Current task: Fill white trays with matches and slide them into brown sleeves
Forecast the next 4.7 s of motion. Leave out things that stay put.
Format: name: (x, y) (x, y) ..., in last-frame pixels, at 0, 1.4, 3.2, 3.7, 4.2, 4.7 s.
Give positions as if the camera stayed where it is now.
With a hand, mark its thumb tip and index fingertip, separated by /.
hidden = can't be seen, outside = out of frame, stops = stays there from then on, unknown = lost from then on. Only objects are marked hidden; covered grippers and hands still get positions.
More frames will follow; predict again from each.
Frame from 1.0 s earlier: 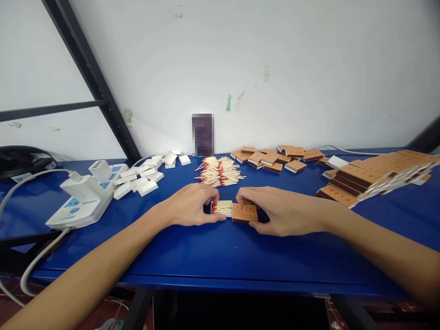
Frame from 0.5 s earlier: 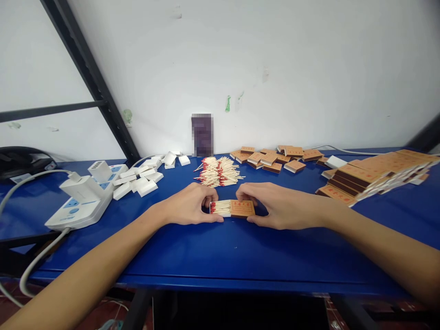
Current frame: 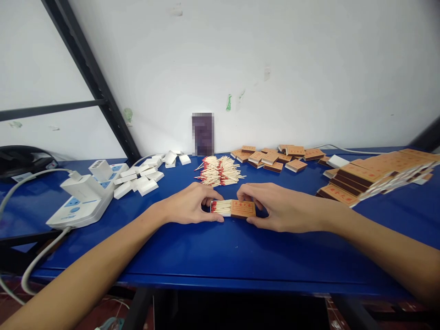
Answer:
brown matchbox sleeve: (243, 208) (233, 210) hidden hidden hidden hidden
white matchbox tray: hidden hidden (147, 185) (160, 192) (223, 227) (223, 227)
left hand: (226, 222)/(225, 207) (225, 204)/(228, 199) (217, 254)/(226, 248) (163, 200)/(166, 195) (228, 203)/(229, 207) (209, 184)/(208, 190)
right hand: (252, 219)/(249, 210) (243, 221)/(227, 205) (274, 165)/(266, 164) unknown

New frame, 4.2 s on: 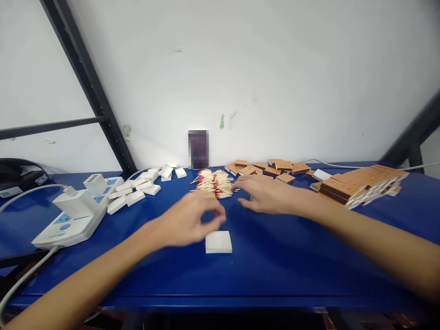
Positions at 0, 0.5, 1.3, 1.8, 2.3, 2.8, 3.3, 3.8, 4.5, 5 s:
white matchbox tray: (219, 242) (219, 242) (219, 242) (219, 242) (219, 242) (219, 242) (226, 240) (219, 235) (229, 240) (233, 244)
small bunch of red-tipped matches: hidden (221, 200) (229, 211) (229, 211) (230, 213) (228, 214) (227, 211) stops
left hand: (224, 218)/(225, 222) (206, 199)/(204, 204) (224, 207)/(225, 199) (232, 211)/(232, 207) (223, 210)/(227, 205) (221, 229)/(218, 224) (224, 237)/(215, 237) (218, 230)/(201, 234) (230, 259)/(222, 236) (219, 217)/(215, 219)
right hand: (241, 200)/(237, 195) (230, 207)/(227, 208) (240, 203)/(229, 197) (236, 201)/(228, 204) (240, 202)/(228, 203) (240, 225)/(239, 225) (237, 221)/(242, 226) (238, 220)/(242, 225) (237, 237)/(242, 241) (238, 218)/(236, 220)

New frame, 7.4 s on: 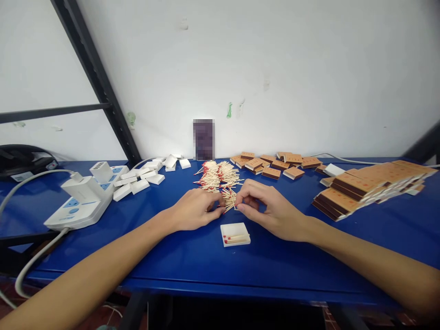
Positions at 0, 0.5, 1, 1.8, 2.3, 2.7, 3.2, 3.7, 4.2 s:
white matchbox tray: (235, 235) (235, 235) (235, 235) (235, 235) (235, 235) (237, 235) (235, 227) (232, 243) (232, 243)
left hand: (223, 209)/(220, 211) (221, 211)/(220, 215) (203, 225)/(203, 226) (224, 211)/(222, 213) (216, 212)/(214, 214) (229, 234)/(224, 230) (229, 244)/(220, 226) (222, 210)/(216, 211) (225, 205)/(222, 207)
right hand: (238, 205)/(238, 210) (246, 209)/(244, 210) (244, 212)/(249, 217) (246, 210)/(238, 214) (234, 233)/(229, 232) (244, 229)/(237, 223) (237, 232)/(234, 226) (240, 253)/(233, 227) (234, 206)/(240, 208)

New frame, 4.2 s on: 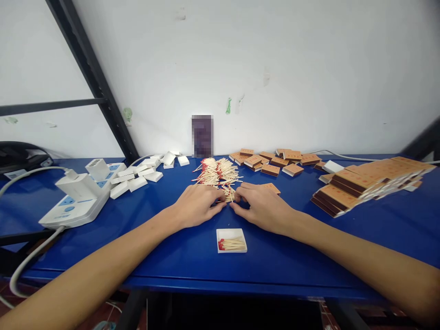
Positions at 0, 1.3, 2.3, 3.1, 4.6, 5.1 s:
left hand: (223, 203)/(221, 204) (216, 203)/(215, 204) (210, 215)/(210, 215) (201, 222)/(204, 221) (234, 245)/(223, 222) (232, 207)/(224, 205)
right hand: (233, 203)/(239, 205) (238, 223)/(244, 228) (238, 202)/(234, 201) (224, 242)/(227, 245) (236, 199)/(236, 200) (236, 210)/(239, 213)

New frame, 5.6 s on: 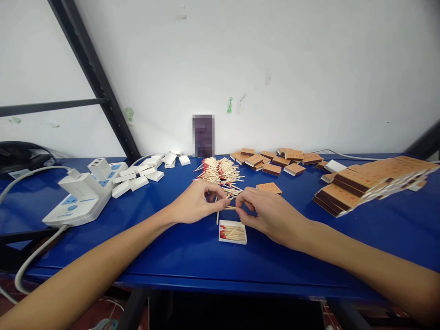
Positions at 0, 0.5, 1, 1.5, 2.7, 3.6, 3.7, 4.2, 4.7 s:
left hand: (231, 203)/(227, 208) (227, 189)/(224, 196) (233, 214)/(233, 211) (226, 189)/(226, 191) (216, 205)/(216, 209) (236, 226)/(236, 225) (231, 216)/(235, 216) (229, 203)/(224, 202) (213, 213)/(213, 216)
right hand: (239, 209)/(241, 212) (244, 230)/(244, 229) (236, 214)/(238, 219) (240, 211)/(242, 220) (239, 224)/(242, 226) (247, 200)/(246, 208) (247, 198)/(244, 204) (240, 197)/(238, 194) (236, 200)/(238, 202)

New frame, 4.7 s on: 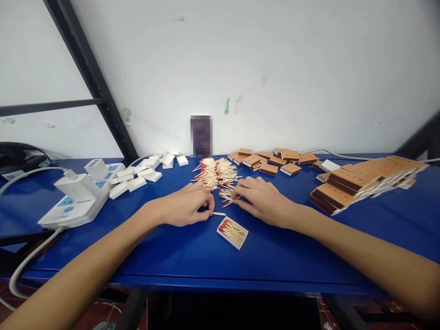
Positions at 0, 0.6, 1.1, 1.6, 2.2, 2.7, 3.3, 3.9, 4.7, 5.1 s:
red-tipped match: (228, 204) (225, 213) hidden hidden hidden hidden hidden hidden hidden hidden
left hand: (211, 213)/(211, 216) (200, 219)/(201, 220) (224, 229)/(224, 231) (227, 246)/(224, 225) (228, 216)/(222, 211) (220, 209)/(222, 204) (220, 206)/(217, 208) (235, 233)/(232, 231) (229, 199)/(229, 196) (228, 200)/(227, 201)
right hand: (234, 200)/(235, 202) (236, 210)/(236, 214) (237, 210)/(239, 213) (244, 226)/(247, 228) (234, 210)/(237, 212) (233, 210)/(236, 212) (236, 206)/(235, 209) (232, 205)/(233, 209) (242, 214)/(246, 218) (242, 208)/(243, 212)

